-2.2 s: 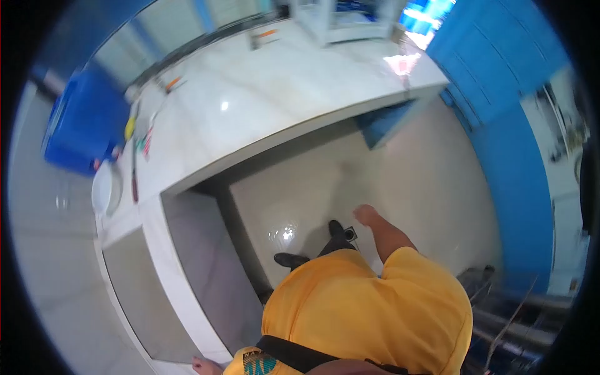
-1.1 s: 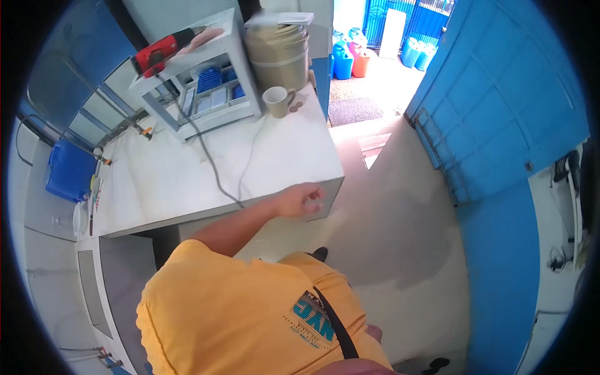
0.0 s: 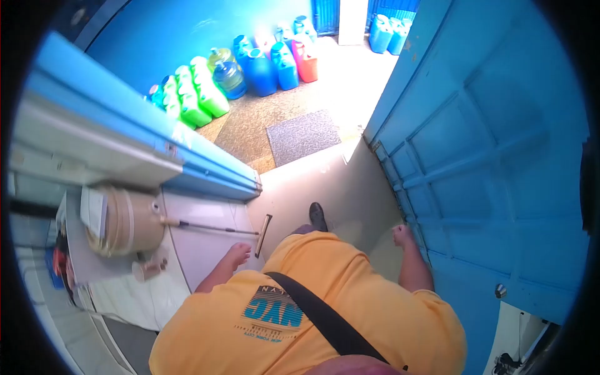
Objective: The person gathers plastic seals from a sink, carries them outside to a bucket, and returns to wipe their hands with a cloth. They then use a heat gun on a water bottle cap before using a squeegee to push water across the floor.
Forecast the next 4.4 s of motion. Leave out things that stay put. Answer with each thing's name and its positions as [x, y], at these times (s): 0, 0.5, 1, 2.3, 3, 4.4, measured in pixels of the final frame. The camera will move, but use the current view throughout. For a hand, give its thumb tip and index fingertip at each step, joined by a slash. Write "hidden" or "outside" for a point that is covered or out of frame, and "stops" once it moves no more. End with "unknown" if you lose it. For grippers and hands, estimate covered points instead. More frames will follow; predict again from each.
small plastic seal scraps: hidden hidden [351, 28] [440, 62] [462, 67] hidden
left hand: [249, 244]/[249, 245] [272, 117]/[267, 116] [266, 91]/[261, 94] [428, 28]/[427, 30] [445, 26]/[443, 26] [419, 55]/[420, 60]
right hand: [393, 227]/[393, 231] [386, 176]/[387, 179] [349, 25]/[353, 30] [438, 59]/[440, 63] [461, 63]/[461, 66] [371, 28]/[369, 28]

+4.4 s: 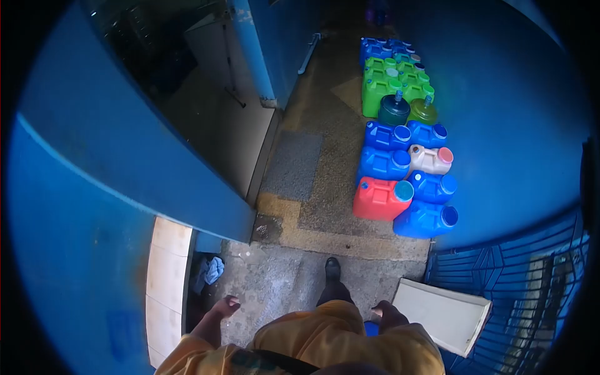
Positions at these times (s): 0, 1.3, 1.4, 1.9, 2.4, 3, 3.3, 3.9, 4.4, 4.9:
pink cloth: hidden outside outside outside outside [175, 5] [175, 7] [184, 17] [180, 17] [185, 11]
left hand: [238, 305]/[234, 301] [174, 96]/[174, 102] [164, 107]/[165, 110] [152, 113]/[153, 116] [164, 27]/[164, 25] [177, 10]/[177, 11] [178, 9]/[178, 9] [177, 7]/[178, 7] [173, 6]/[174, 7] outside
right hand: [369, 310]/[375, 311] [275, 92]/[280, 91] [244, 77]/[248, 78] outside outside [175, 12]/[177, 13] [179, 6]/[180, 6] [179, 6]/[182, 6] [175, 11]/[178, 10] [180, 1]/[182, 1]

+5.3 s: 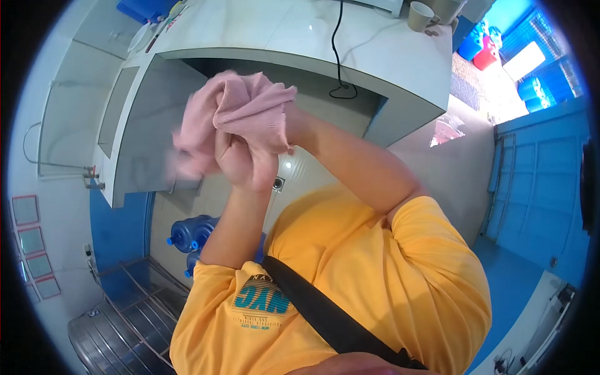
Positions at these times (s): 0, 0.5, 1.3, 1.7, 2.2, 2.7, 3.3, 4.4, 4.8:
pink cloth: [234, 117] [266, 94] [259, 119] [299, 90] [333, 47] [395, 99] [380, 65] [447, 110] [425, 121]
left hand: [214, 114]/[224, 88] [239, 93]/[247, 69] [262, 81]/[253, 88] [234, 76]/[259, 55] [369, 44]/[366, 36] [419, 126]/[427, 130] [430, 68]/[427, 82] [441, 108]/[442, 116] [451, 108]/[450, 125]
right hand: [229, 101]/[229, 93] [239, 74]/[231, 95] [253, 127]/[250, 122] [309, 120]/[302, 111] [414, 100]/[408, 94] [382, 120]/[387, 119] [428, 88]/[429, 64] [493, 92]/[494, 88] [413, 138]/[417, 131]

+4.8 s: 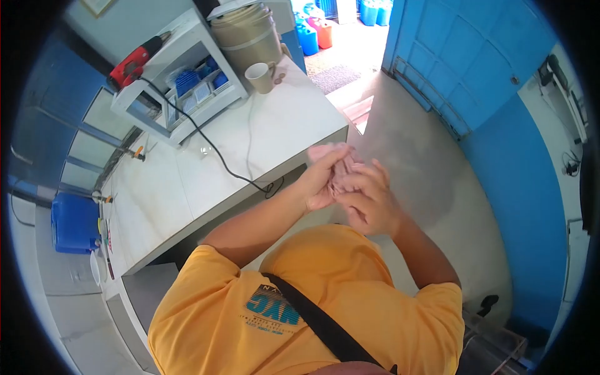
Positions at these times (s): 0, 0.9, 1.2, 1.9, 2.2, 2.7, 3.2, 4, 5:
pink cloth: [339, 167] [378, 172] [383, 184] [433, 135] [453, 112] [428, 240] [398, 227] hidden [277, 171]
left hand: [344, 145]/[356, 154] [377, 194]/[383, 184] [363, 211]/[383, 198] [424, 143]/[419, 137] [447, 110]/[443, 104] [356, 128]/[358, 102] [152, 72]/[140, 60] [146, 61]/[146, 57] [117, 66]/[124, 58]
right hand: [344, 202]/[341, 196] [380, 189]/[379, 174] [389, 202]/[384, 190] [437, 139]/[436, 136] [448, 114]/[456, 108] [415, 229]/[418, 241] [385, 226]/[390, 228] [291, 196]/[296, 194] [268, 161]/[273, 164]

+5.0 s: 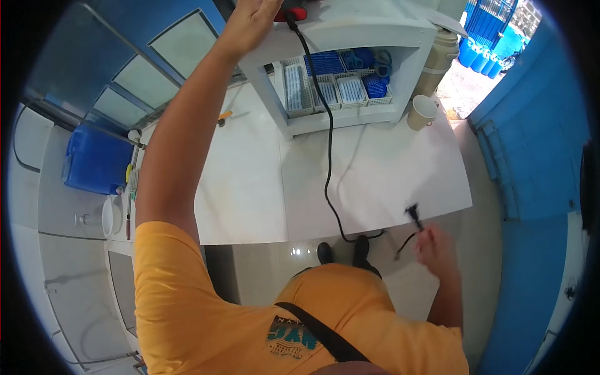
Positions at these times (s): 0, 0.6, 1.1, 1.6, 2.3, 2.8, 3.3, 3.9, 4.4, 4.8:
pink cloth: [427, 249] [334, 111] [465, 117] [385, 5] [463, 72] [465, 61] [418, 146] [418, 145] [400, 128] [365, 141]
red and black corded heat gun: [291, 11] outside outside outside outside outside stops
beige mug: [422, 112] [422, 112] [422, 112] [422, 112] [422, 112] [422, 112] [420, 107] [413, 99] stops
left hand: outside [322, 45]/[360, 46] [288, 4]/outside outside [335, 19]/[309, 2] [340, 15]/outside [357, 11]/outside [394, 41]/outside [387, 139]/[370, 126] [290, 141]/[294, 133]
right hand: [422, 234]/[422, 237] [318, 83]/[327, 70] [468, 124]/[465, 122] outside [459, 49]/[464, 57] [457, 42]/[459, 52] [416, 122]/[428, 117] [428, 136]/[427, 123] [441, 127]/[438, 123] [411, 107]/[416, 97]

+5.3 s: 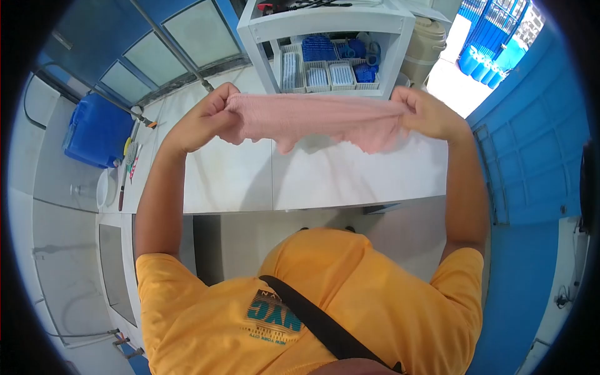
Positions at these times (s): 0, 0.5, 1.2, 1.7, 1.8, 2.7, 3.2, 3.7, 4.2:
pink cloth: [317, 120] [333, 138] [336, 91] [327, 6] [329, 17] stops
left hand: [236, 115]/[238, 108] [279, 133]/[284, 117] [257, 69]/[254, 58] outside outside [308, 37]/[283, 4] [234, 339]/[226, 334] [223, 339]/[221, 337] [231, 361]/[235, 364]
right hand: [395, 127]/[400, 119] [373, 107]/[359, 105] [413, 84]/[412, 78] outside outside [365, 13]/outside [373, 158]/[394, 143] [169, 175]/[174, 157] [124, 282]/[128, 279]

